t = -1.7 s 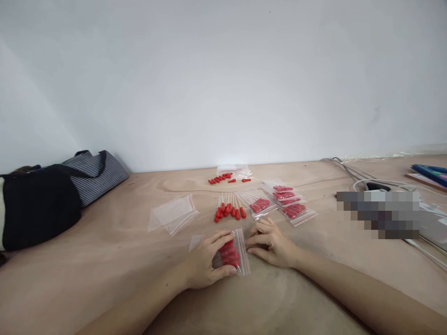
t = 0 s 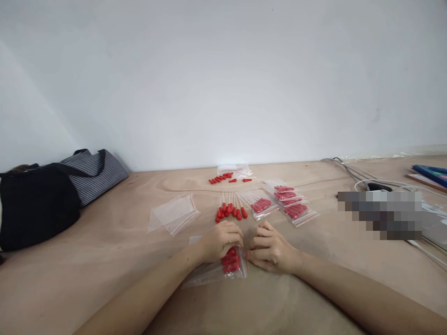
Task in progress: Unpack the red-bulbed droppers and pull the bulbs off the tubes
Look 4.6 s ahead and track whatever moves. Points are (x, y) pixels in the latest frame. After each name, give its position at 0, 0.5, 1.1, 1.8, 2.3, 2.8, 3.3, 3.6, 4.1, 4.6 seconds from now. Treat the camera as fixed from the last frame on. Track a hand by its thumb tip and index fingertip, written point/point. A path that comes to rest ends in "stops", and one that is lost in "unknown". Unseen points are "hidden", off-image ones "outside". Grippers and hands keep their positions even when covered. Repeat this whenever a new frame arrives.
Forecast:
clear zip bag for droppers: (219, 264) (220, 266) (222, 266) (222, 266) (228, 257) (231, 252) (229, 252) (228, 253) (232, 254) (232, 253)
bunch of red-bulbed droppers: hidden hidden hidden hidden hidden hidden (247, 252) (248, 252) (266, 233) (287, 210)
left hand: (241, 240)/(241, 252) (242, 244)/(246, 252) (241, 239)/(244, 252) (237, 236)/(240, 247) (227, 288)/(230, 238) (232, 273)/(235, 233) (232, 270)/(236, 235) (233, 271)/(238, 238) (234, 271)/(238, 239) (231, 270)/(235, 240)
right hand: (249, 258)/(248, 260) (252, 253)/(256, 260) (249, 251)/(250, 254) (249, 248)/(254, 254) (255, 252)/(245, 253) (252, 267)/(244, 247) (252, 264)/(250, 252) (250, 269)/(246, 256) (268, 246)/(268, 232) (283, 220)/(287, 214)

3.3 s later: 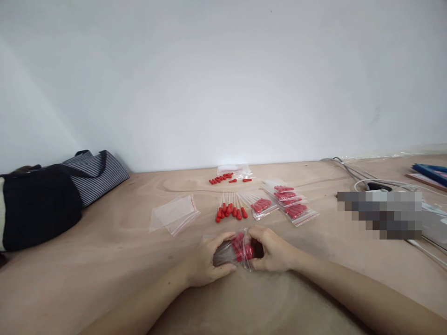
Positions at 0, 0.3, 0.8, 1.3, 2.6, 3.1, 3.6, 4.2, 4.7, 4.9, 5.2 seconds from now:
bunch of red-bulbed droppers: (247, 251) (249, 251) (266, 233) (286, 210) (239, 209) stops
bunch of red-bulbed droppers: hidden hidden (238, 246) (238, 246) (238, 246) (238, 246) (238, 246) (237, 246) (246, 253) (255, 248) (266, 231)
stack of empty clear zip bags: (175, 215) (175, 215) (175, 215) (175, 215) (164, 211) (169, 208) stops
left hand: (232, 269)/(236, 235) (233, 271)/(239, 238) (234, 270)/(238, 238) (231, 269)/(235, 239) (198, 224)/(193, 210) (197, 219)/(197, 206) (230, 271)/(237, 238) (229, 263)/(236, 236) (229, 267)/(236, 240) (229, 267)/(234, 240) (221, 256)/(224, 236)
right hand: (252, 264)/(250, 252) (250, 268)/(247, 256) (268, 245)/(268, 232) (283, 220)/(286, 214) (231, 214)/(236, 211) (229, 220)/(237, 198) (257, 251)/(254, 248) (245, 262)/(237, 239) (247, 262)/(247, 254) (255, 257)/(250, 251) (267, 239)/(262, 232)

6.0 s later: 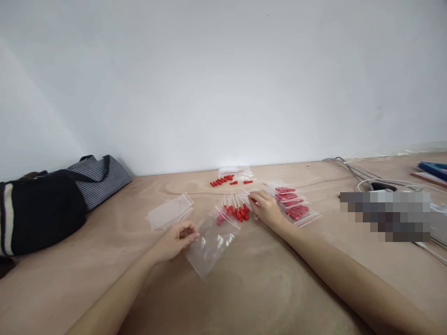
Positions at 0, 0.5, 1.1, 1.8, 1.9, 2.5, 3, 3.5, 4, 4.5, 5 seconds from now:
clear zip bag for droppers: (212, 242) (168, 215) stops
clear zip bag for droppers: (260, 206) (260, 206) (259, 207) (267, 214) (273, 220) (257, 269) (229, 252) (227, 252) (222, 261) (225, 259) (227, 260)
left hand: (201, 233)/(195, 237) (162, 211)/(153, 206) (224, 229)/(224, 210) (242, 222)/(244, 209) (242, 222)/(244, 209) (243, 257)/(252, 243) (237, 269)/(241, 238) (236, 242)/(245, 231) (244, 239)/(241, 246) (242, 241)/(243, 249) (240, 238)/(241, 249)
right hand: (253, 200)/(248, 200) (242, 209)/(242, 209) (276, 215)/(269, 211) (291, 224)/(282, 223) (300, 231)/(289, 229) (275, 255)/(272, 265) (256, 246)/(259, 250) (245, 257)/(253, 262) (245, 257)/(257, 263) (251, 251)/(248, 255) (251, 244)/(254, 256)

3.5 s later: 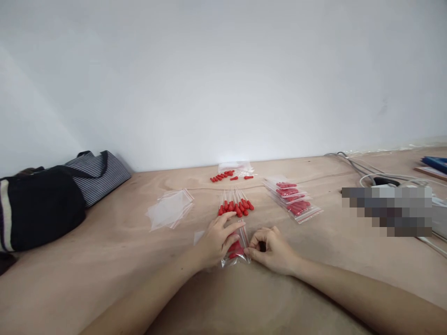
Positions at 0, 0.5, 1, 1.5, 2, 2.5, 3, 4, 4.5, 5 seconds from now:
clear zip bag for droppers: (228, 248) (223, 256) (225, 255) (226, 256) (231, 247) (230, 244) (228, 247) (231, 245) stops
bunch of red-bulbed droppers: hidden hidden hidden hidden hidden hidden (243, 246) (280, 194) (257, 206) (256, 208)
left hand: (236, 237)/(246, 226) (244, 234)/(242, 241) (242, 236)/(243, 244) (240, 233)/(242, 244) (230, 272)/(232, 231) (228, 261)/(232, 229) (230, 261)/(234, 232) (229, 261)/(236, 235) stops
right hand: (245, 252)/(254, 257) (245, 251)/(257, 257) (251, 245)/(249, 249) (251, 239)/(255, 250) (254, 246)/(249, 251) (249, 253)/(239, 237) (242, 260)/(237, 248) (278, 195)/(277, 190) (252, 209)/(259, 208) (262, 206)/(266, 216)

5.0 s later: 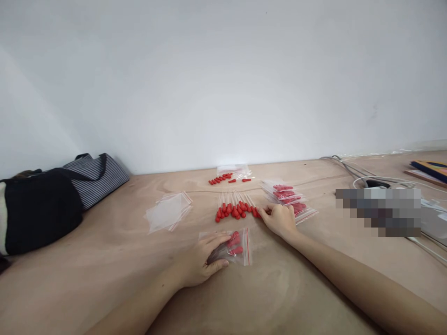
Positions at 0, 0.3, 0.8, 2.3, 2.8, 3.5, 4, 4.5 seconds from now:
clear zip bag for droppers: (229, 247) (228, 247) (226, 249) (229, 251) (232, 254) (227, 255) (212, 257) (163, 211)
bunch of red-bulbed droppers: (235, 243) (235, 243) (233, 244) (257, 238) (264, 240) (287, 245) (272, 218) (259, 211)
left hand: (226, 263)/(232, 237) (227, 263)/(233, 237) (225, 254)/(230, 233) (226, 261)/(230, 236) (227, 273)/(232, 242) (218, 253)/(222, 241) (204, 254)/(199, 246) (151, 214)/(142, 214)
right hand: (259, 208)/(263, 218) (258, 209)/(262, 219) (239, 258)/(233, 243) (260, 246)/(252, 237) (257, 254)/(259, 242) (287, 250)/(294, 253) (265, 211)/(271, 222) (258, 204)/(262, 211)

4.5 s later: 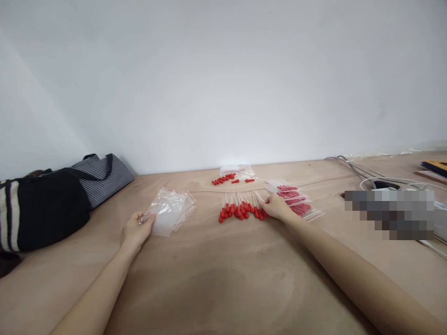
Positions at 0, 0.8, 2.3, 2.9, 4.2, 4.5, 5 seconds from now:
clear zip bag for droppers: (284, 186) (284, 186) (293, 174) (229, 256) (225, 265) stops
left hand: (156, 213)/(147, 214) (222, 226)/(221, 219) (221, 226)/(221, 213) (217, 229)/(220, 219) (244, 239)/(243, 246) (245, 240)/(241, 248) (239, 236)/(243, 246)
right hand: (262, 204)/(265, 212) (264, 206)/(267, 206) (299, 168)/(299, 170) (257, 248)/(259, 254) (245, 246)/(254, 258) stops

